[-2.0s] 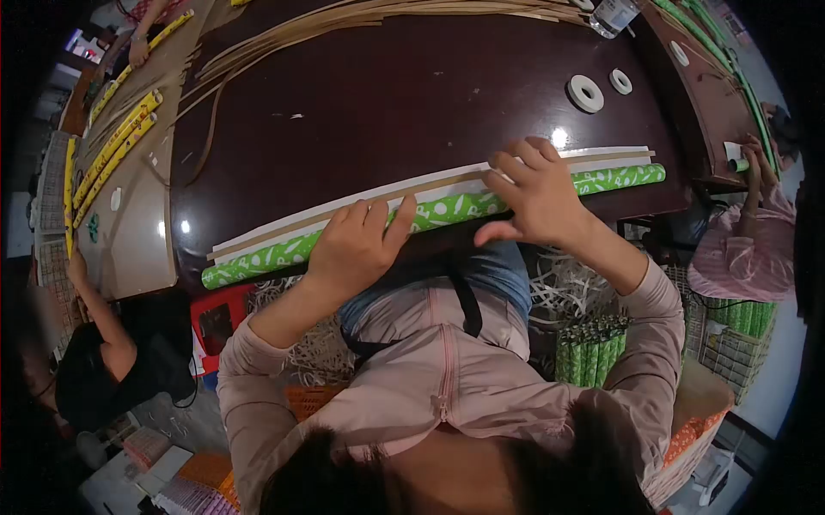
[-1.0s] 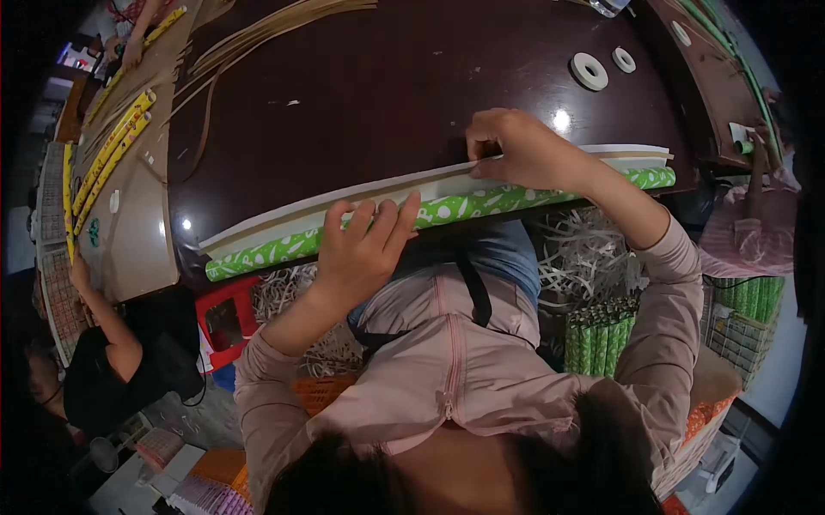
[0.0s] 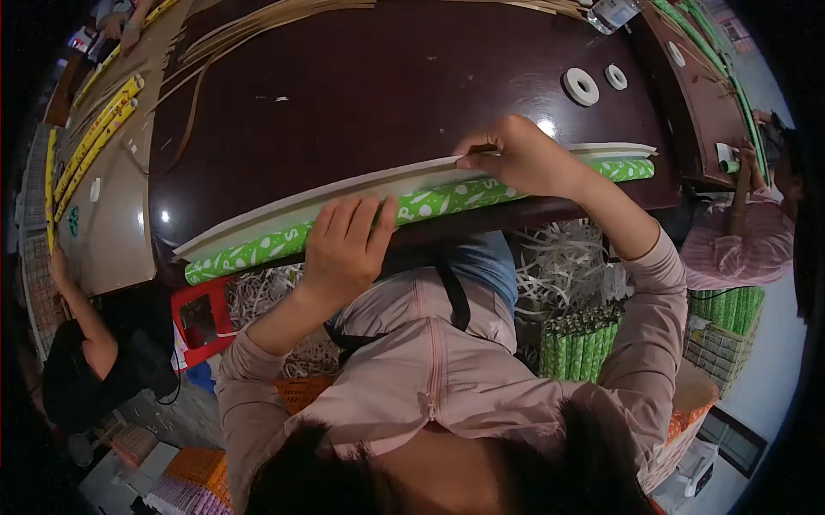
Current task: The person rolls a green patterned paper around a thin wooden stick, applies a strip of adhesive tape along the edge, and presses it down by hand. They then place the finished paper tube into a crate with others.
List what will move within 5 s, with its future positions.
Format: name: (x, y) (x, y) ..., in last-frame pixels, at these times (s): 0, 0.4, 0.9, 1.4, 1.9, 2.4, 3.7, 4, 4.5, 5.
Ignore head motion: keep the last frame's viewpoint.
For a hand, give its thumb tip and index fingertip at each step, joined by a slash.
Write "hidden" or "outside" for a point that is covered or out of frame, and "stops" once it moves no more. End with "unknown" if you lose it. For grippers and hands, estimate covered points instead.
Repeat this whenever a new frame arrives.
green patterned paper roll: (423, 203) (422, 198) (412, 203) (426, 205) (423, 206) (451, 203) (495, 190) (501, 189) (503, 192) (485, 197)
left hand: (384, 225)/(390, 196) (394, 221)/(393, 187) (397, 227)/(396, 189) (401, 227)/(400, 207) (401, 233)/(399, 220) (430, 216)/(439, 172) (401, 216)/(423, 184) (407, 215)/(438, 194) (410, 217)/(438, 197) (408, 219)/(438, 201)
right hand: (464, 168)/(456, 161) (461, 159)/(455, 153) (462, 163)/(456, 157) (473, 179)/(462, 171) (482, 207)/(463, 190) (480, 224)/(457, 195) (648, 174)/(641, 177) (647, 172)/(640, 174) (644, 174)/(642, 183) (608, 190)/(624, 158)

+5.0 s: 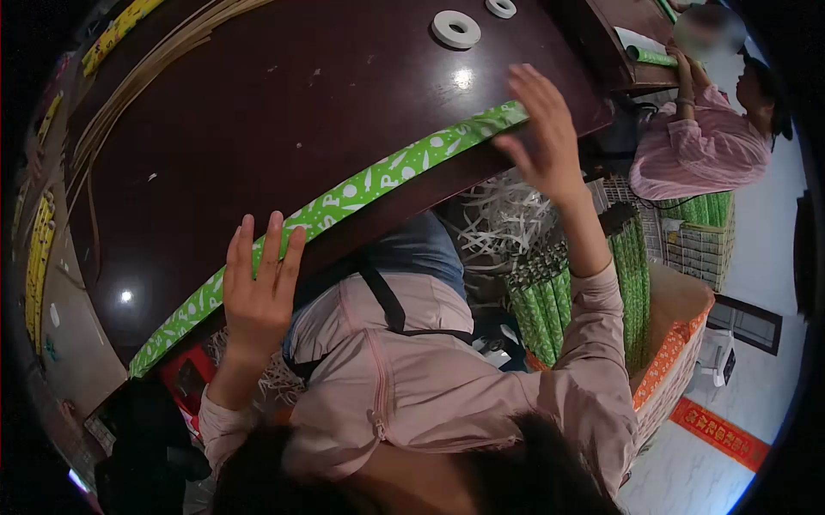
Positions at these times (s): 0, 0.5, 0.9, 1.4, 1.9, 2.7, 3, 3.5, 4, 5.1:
green patterned paper roll: (338, 202) (353, 195) (369, 188) (370, 187) (367, 191) (305, 228) (288, 239) (258, 263) (242, 276) (245, 277)
left hand: (276, 254)/(295, 225) (280, 256)/(297, 227) (283, 257)/(297, 226) (281, 254)/(298, 224) (282, 255)/(299, 224) (393, 171)/(350, 142) (354, 214)/(312, 175) (244, 293)/(223, 264) (266, 285)/(243, 255) (231, 306)/(193, 282)
right hand: (500, 132)/(505, 87) (415, 221)/(366, 203) (474, 198)/(449, 152) (534, 162)/(545, 104) (550, 105)/(583, 86) (450, 170)/(393, 173) (445, 164)/(385, 174) (434, 169)/(380, 171) (314, 242)/(270, 243) (300, 267)/(255, 284)

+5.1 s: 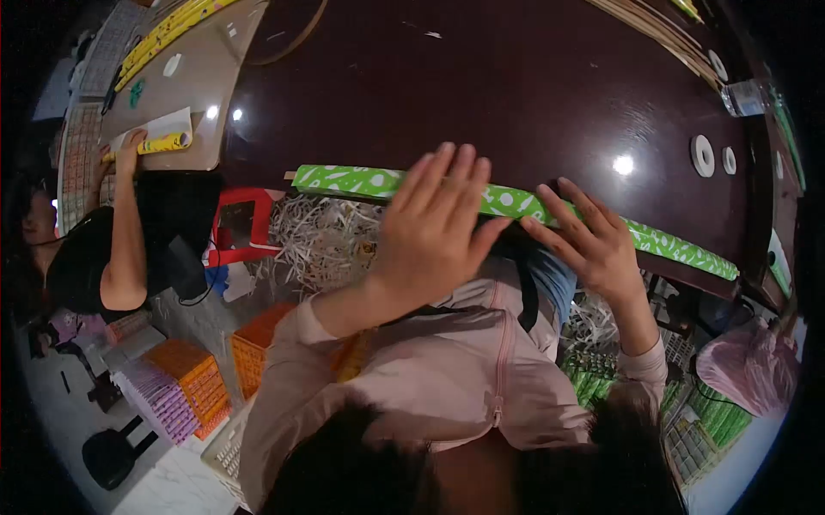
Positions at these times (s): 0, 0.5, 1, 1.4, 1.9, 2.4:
green patterned paper roll: (526, 206) (495, 201) (492, 201) (526, 210) (599, 227) (633, 239)
left hand: (496, 216)/(483, 164) (461, 195)/(443, 143) (284, 185)/(262, 151) (366, 177)/(322, 122) (487, 193)/(476, 138) (485, 193)/(476, 136)
right hand: (555, 236)/(523, 218) (552, 232)/(515, 214) (553, 231)/(514, 206) (545, 236)/(524, 203) (498, 284)/(544, 198) (712, 293)/(736, 270)

